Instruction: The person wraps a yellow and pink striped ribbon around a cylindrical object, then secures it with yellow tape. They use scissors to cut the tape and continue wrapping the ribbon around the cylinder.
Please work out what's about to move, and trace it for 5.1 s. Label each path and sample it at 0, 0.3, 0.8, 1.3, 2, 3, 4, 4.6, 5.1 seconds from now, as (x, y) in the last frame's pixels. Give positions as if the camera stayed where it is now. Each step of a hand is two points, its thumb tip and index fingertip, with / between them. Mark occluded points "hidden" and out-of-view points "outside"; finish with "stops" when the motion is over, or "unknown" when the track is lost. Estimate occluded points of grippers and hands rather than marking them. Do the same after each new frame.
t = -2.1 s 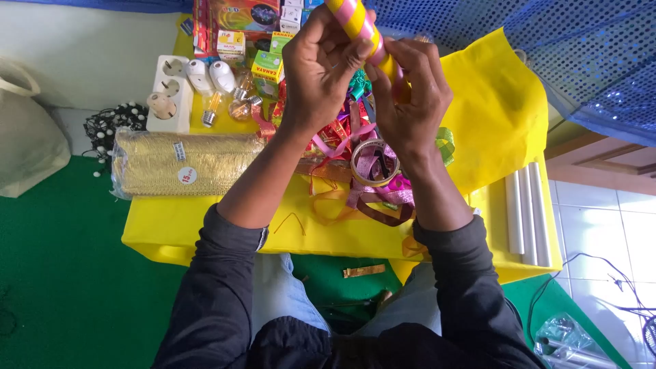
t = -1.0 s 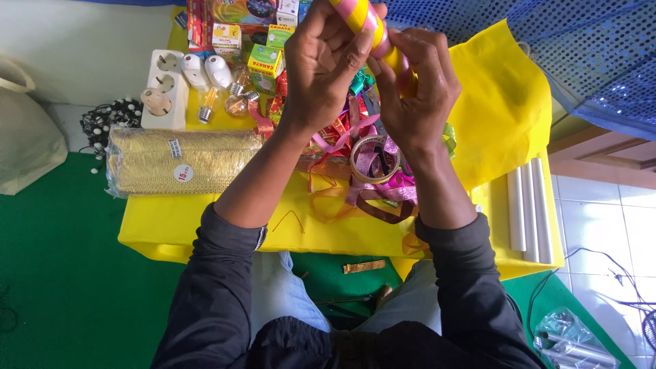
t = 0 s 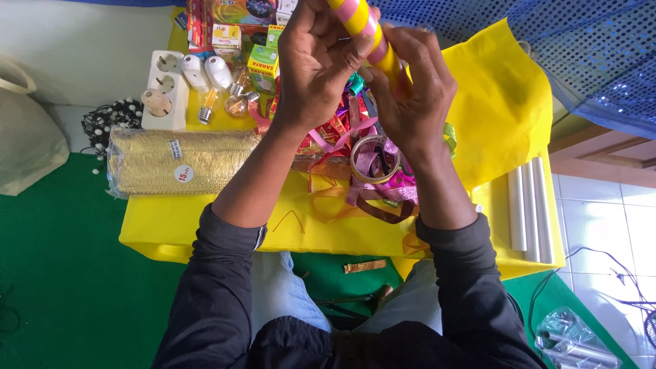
yellow tube with pink spiral stripes: (364, 27) (352, 22) (356, 26) (350, 23) (359, 27) (348, 28) (372, 47) (373, 44) (357, 30)
pink satin ribbon: (379, 49) (370, 43) (376, 48) (369, 36) (373, 47) (361, 42) (388, 71) (396, 62) (371, 47)
left hand: (370, 40)/(356, 9) (367, 35)/(343, 15) (367, 45)/(350, 19) (370, 42)/(348, 21) (361, 36)/(338, 10) (347, 35)/(328, 3) (377, 59)/(371, 26) (382, 61)/(378, 33) (356, 31)/(346, 7)
right hand: (358, 63)/(382, 33) (365, 59)/(381, 35) (367, 60)/(382, 37) (365, 64)/(378, 43) (364, 63)/(385, 32) (371, 57)/(393, 29) (399, 46)/(399, 50) (416, 39)/(416, 45) (394, 48)/(397, 55)

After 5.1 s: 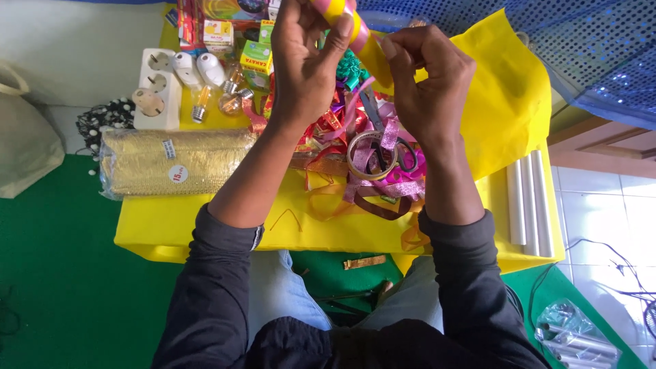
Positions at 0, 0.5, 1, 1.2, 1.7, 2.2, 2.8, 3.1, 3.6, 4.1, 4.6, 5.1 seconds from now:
yellow tube with pink spiral stripes: (348, 24) (348, 30) (347, 20) (342, 13) (336, 5) (321, 0) (333, 25) (334, 71) (316, 101) (323, 106) (325, 102) (326, 101)
pink satin ribbon: (364, 41) (360, 41) (363, 44) (364, 41) (363, 37) (353, 24) (367, 57) (375, 90) (361, 104) stops
left hand: (348, 25)/outside (347, 30)/(337, 9) (359, 27)/(341, 12) (360, 28)/(346, 5) (352, 21)/(339, 0) (331, 13)/outside (352, 45)/(340, 9) (354, 85)/(347, 62) (334, 109)/(329, 93) (337, 114)/(329, 97) (343, 116)/(337, 95) (353, 126)/(340, 99)
right hand: (388, 42)/(392, 49) (379, 46)/(386, 30) (354, 54)/(373, 37) (355, 54)/(373, 36) (355, 51)/(377, 33) (350, 55)/(371, 24) (361, 87)/(380, 54) (371, 112)/(378, 91) (360, 128)/(359, 109) stops

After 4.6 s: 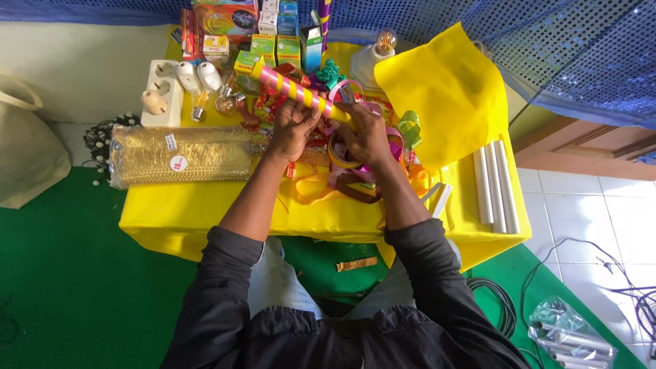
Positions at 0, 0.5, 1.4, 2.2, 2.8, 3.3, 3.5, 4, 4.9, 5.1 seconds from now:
yellow tube with pink spiral stripes: (304, 96) (305, 95) (314, 79) (306, 85) (309, 77) (308, 81) (303, 91) stops
left hand: (321, 109)/(316, 92) (329, 116)/(318, 94) (333, 114)/(317, 98) (330, 113)/(321, 112) (332, 111)/(328, 112) (327, 115)/(336, 112) (327, 112)/(325, 121) (324, 111)/(325, 103) stops
right hand: (333, 121)/(332, 104) (333, 118)/(332, 104) (345, 107)/(348, 89) (337, 116)/(333, 100) (337, 115)/(334, 96) (334, 116)/(343, 92) (330, 122)/(341, 92) (326, 126)/(338, 94) (327, 124)/(333, 96) (326, 127)/(331, 99)

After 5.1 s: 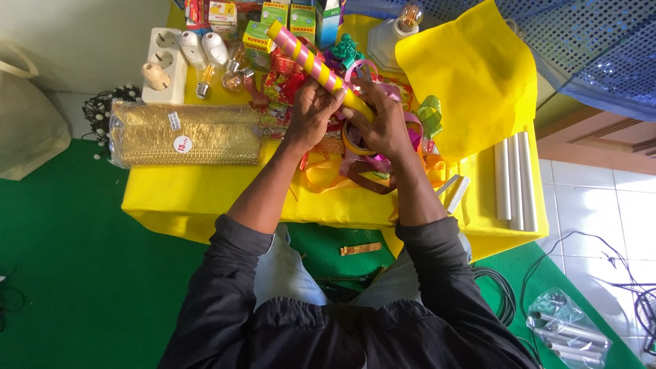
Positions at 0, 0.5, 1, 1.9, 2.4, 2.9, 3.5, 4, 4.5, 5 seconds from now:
left hand: (347, 94)/(344, 83) (352, 95)/(349, 87) (354, 97)/(348, 89) (345, 97)/(335, 95) (350, 92)/(338, 93) (347, 93)/(334, 88) (347, 90)/(340, 79) (350, 90)/(341, 72) (335, 76)/(323, 72) (339, 81)/(326, 74)
right hand: (344, 109)/(351, 78) (360, 100)/(355, 74) (360, 98)/(353, 78) (363, 95)/(353, 86) (358, 98)/(352, 88) (352, 104)/(350, 88) (352, 106)/(349, 85) (350, 103)/(351, 81) (349, 104)/(354, 76) (345, 106)/(346, 88)

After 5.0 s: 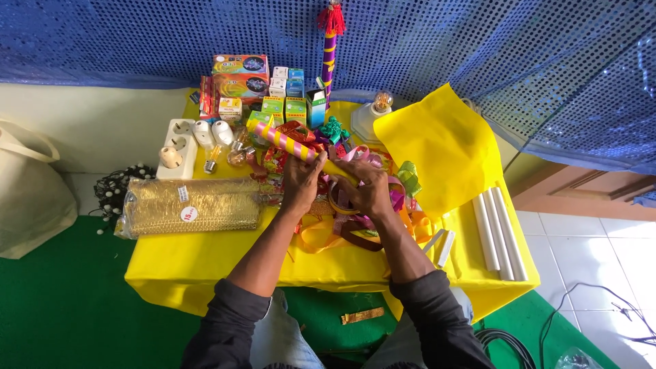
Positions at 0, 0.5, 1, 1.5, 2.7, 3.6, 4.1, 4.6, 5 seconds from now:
left hand: (327, 156)/(315, 152) (333, 161)/(320, 147) (332, 161)/(319, 147) (329, 160)/(318, 152) (336, 164)/(327, 154) stops
right hand: (332, 177)/(332, 162) (341, 167)/(338, 157) (340, 169)/(337, 157) (337, 171)/(336, 157) (345, 166)/(342, 157) (342, 162)/(339, 154) (339, 169)/(337, 157) stops

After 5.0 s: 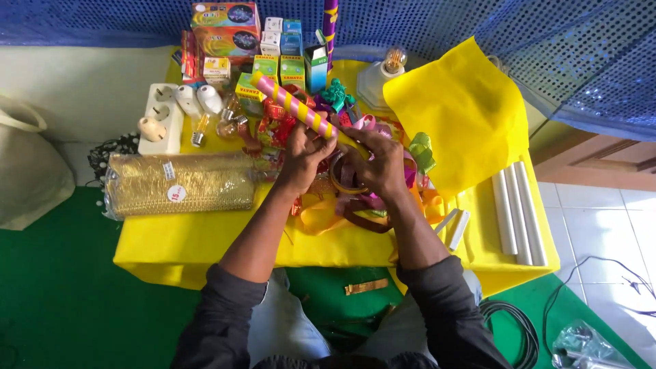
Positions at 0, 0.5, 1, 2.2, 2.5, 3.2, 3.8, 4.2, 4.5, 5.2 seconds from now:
yellow tube with pink spiral stripes: (311, 118) (308, 118) (308, 118) (300, 108) (302, 108) (307, 110) (295, 114) (298, 108) (297, 113) (296, 106)

